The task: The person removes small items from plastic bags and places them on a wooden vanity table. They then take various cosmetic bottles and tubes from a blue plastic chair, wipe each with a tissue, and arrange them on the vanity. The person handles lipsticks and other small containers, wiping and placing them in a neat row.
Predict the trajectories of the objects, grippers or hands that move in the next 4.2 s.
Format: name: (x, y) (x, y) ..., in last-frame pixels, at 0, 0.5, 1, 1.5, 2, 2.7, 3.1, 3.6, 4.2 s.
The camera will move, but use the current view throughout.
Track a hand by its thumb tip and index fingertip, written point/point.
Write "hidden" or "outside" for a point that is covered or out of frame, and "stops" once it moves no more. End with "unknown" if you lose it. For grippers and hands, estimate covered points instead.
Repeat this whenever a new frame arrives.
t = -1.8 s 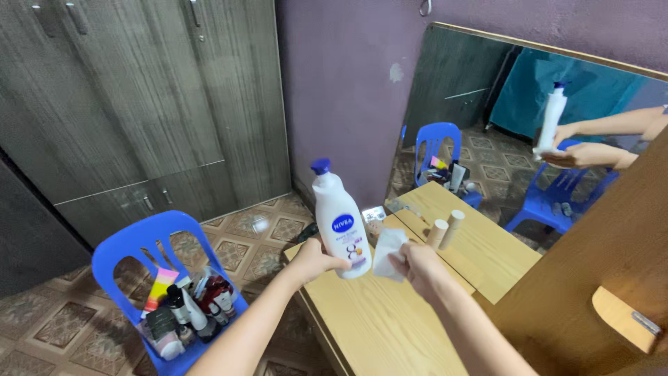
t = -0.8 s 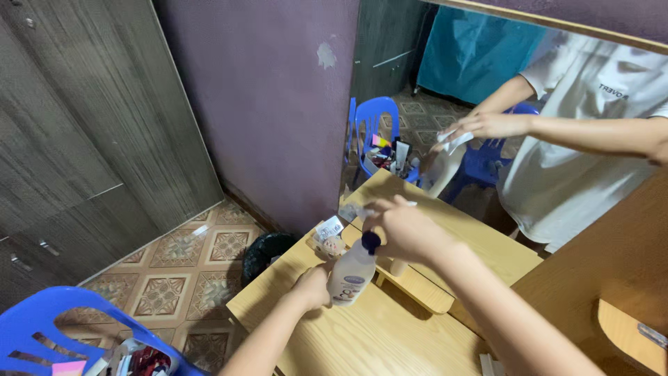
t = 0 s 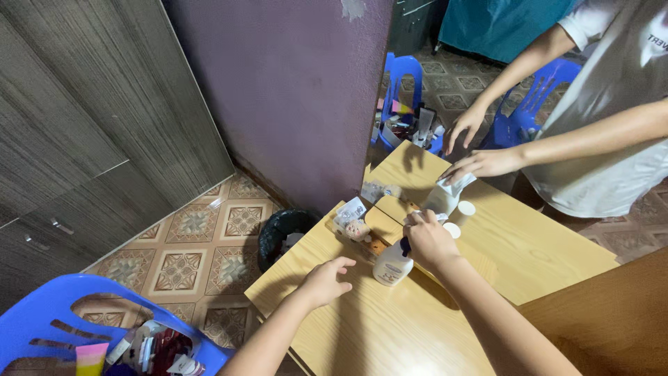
white tissue: (420, 216) (426, 212) (373, 265) (293, 345) outside outside outside outside outside
left hand: (349, 288)/(351, 262) (359, 289)/(362, 266) (356, 287)/(355, 258) (279, 363)/(284, 357) outside outside outside outside outside
right hand: (413, 246)/(410, 235) (419, 248)/(409, 232) (402, 257)/(387, 216) (297, 340)/(295, 338) outside outside outside outside outside

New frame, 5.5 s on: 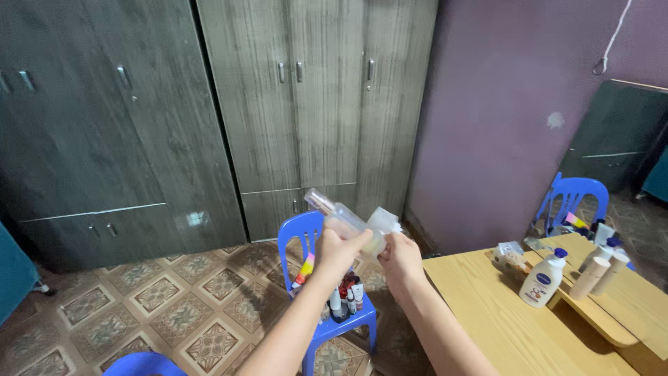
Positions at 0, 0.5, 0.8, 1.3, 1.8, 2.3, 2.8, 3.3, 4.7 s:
white tissue: (384, 222) (380, 223) (369, 244) (373, 241) (378, 239) (398, 246) (503, 195) (629, 213) (658, 280)
clear spray bottle: (344, 221) (341, 220) (333, 214) (338, 212) (340, 215) (377, 214) (480, 207) (610, 214) (658, 276)
left hand: (369, 232)/(359, 234) (369, 236)/(359, 239) (359, 228)/(341, 225) (363, 227)/(341, 226) (366, 234)/(349, 234) (384, 243)/(365, 224) (470, 242)/(454, 215) (595, 256)/(574, 226) (602, 279)/(619, 303)
right hand: (386, 232)/(386, 237) (385, 232)/(384, 236) (381, 250)/(375, 247) (384, 241)/(376, 236) (384, 241)/(378, 239) (410, 243)/(403, 243) (496, 191)/(503, 200) (610, 205)/(630, 213) (649, 284)/(667, 283)

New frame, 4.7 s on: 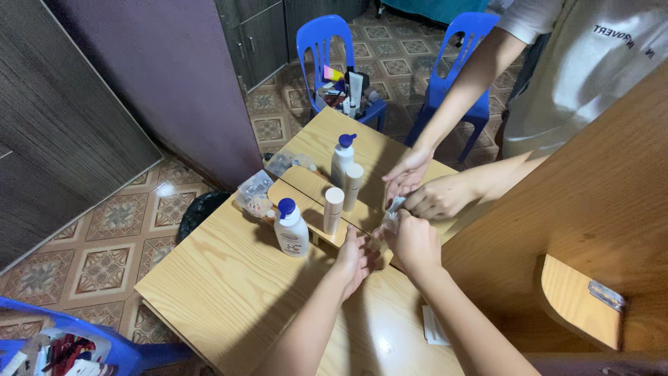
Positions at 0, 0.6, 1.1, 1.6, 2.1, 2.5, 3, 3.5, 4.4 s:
white tissue: (390, 220) (338, 230) outside outside outside outside outside outside (41, 345)
clear spray bottle: (378, 247) (389, 237) (398, 229) stops
left hand: (350, 226)/(374, 235) (302, 233)/(322, 234) outside outside outside outside outside outside outside
right hand: (383, 231)/(399, 220) (344, 229)/(343, 217) outside/(76, 373) outside outside outside outside outside outside/(47, 362)

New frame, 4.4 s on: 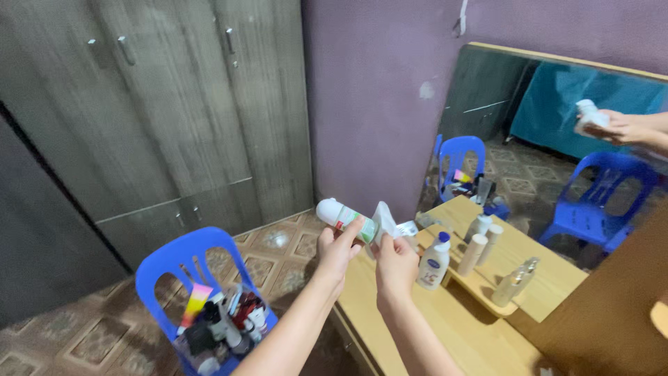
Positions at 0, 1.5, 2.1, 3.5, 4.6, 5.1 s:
white tissue: (384, 223) (530, 215) (549, 219) (498, 204) hidden hidden
white and green roll-on deodorant: (347, 219) (509, 197) (530, 196) (489, 211) hidden (463, 264)
left hand: (359, 219)/(355, 219) (533, 202)/(512, 200) (552, 204)/(530, 196) (493, 224)/(489, 211) (458, 250)/(459, 252) (458, 248)/(459, 246)
right hand: (384, 235)/(375, 236) (528, 226)/(522, 231) (563, 222)/(551, 225) (500, 209)/(502, 204) (476, 246)/(476, 249) (478, 243)/(478, 245)

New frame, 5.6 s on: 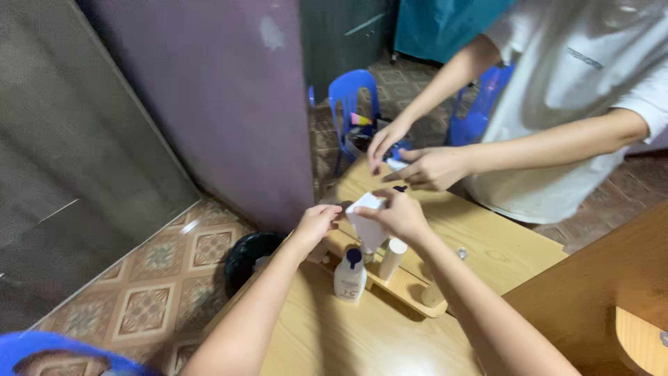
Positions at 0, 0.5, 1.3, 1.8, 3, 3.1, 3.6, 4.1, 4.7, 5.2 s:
white tissue: (366, 219) (301, 269) outside (60, 368) (144, 354) (144, 355) (147, 354) (143, 355) (121, 330) (94, 317)
white and green roll-on deodorant: (362, 237) (355, 223) stops
light blue cosmetic tube: hidden hidden hidden hidden hidden hidden hidden (121, 351) (82, 327) (58, 305)
beige concealer tube with black cap: hidden hidden hidden hidden hidden hidden hidden hidden (81, 337) (51, 315)
left hand: (336, 207)/(343, 207) (289, 273)/(296, 277) outside/(55, 371) outside (125, 362)/(121, 367) (128, 363)/(121, 364) (129, 360)/(123, 358) (128, 353)/(119, 355) (80, 324)/(87, 326) (63, 300)/(68, 310)
right hand: (358, 212)/(375, 207) (305, 263)/(303, 258) (64, 371)/outside (59, 358)/(55, 352) (129, 345)/(136, 344) (128, 344)/(136, 344) (131, 345)/(139, 344) (126, 342)/(135, 341) (124, 324)/(125, 321) (93, 318)/(90, 312)

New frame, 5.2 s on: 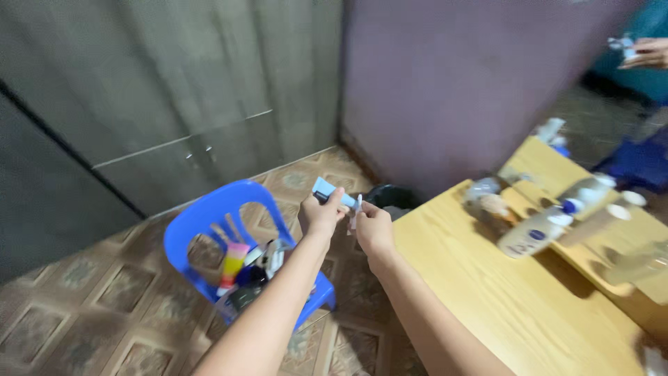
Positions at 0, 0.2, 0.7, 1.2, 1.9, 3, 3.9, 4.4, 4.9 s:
white tissue: (356, 214) (401, 215) (623, 225) outside hidden hidden hidden hidden outside
light blue cosmetic tube: (333, 193) (381, 193) (565, 187) (667, 190) (635, 168) (548, 207) (546, 212) (565, 203) hidden
beige concealer tube with black cap: (326, 200) (373, 199) (567, 197) (604, 188) (657, 175) hidden (565, 212) (585, 207) (653, 167)
left hand: (341, 190)/(336, 200) (391, 192)/(379, 197) (591, 201)/(577, 195) outside (626, 191)/(623, 177) (540, 204)/(551, 202) (537, 209)/(549, 202) (553, 199)/(573, 191) (649, 163)/(660, 169)
right hand: (360, 214)/(349, 210) (402, 216)/(392, 207) (601, 233)/(616, 215) outside outside/(666, 169) (585, 203)/(584, 208) (582, 211)/(580, 214) (600, 202)/(601, 207) outside

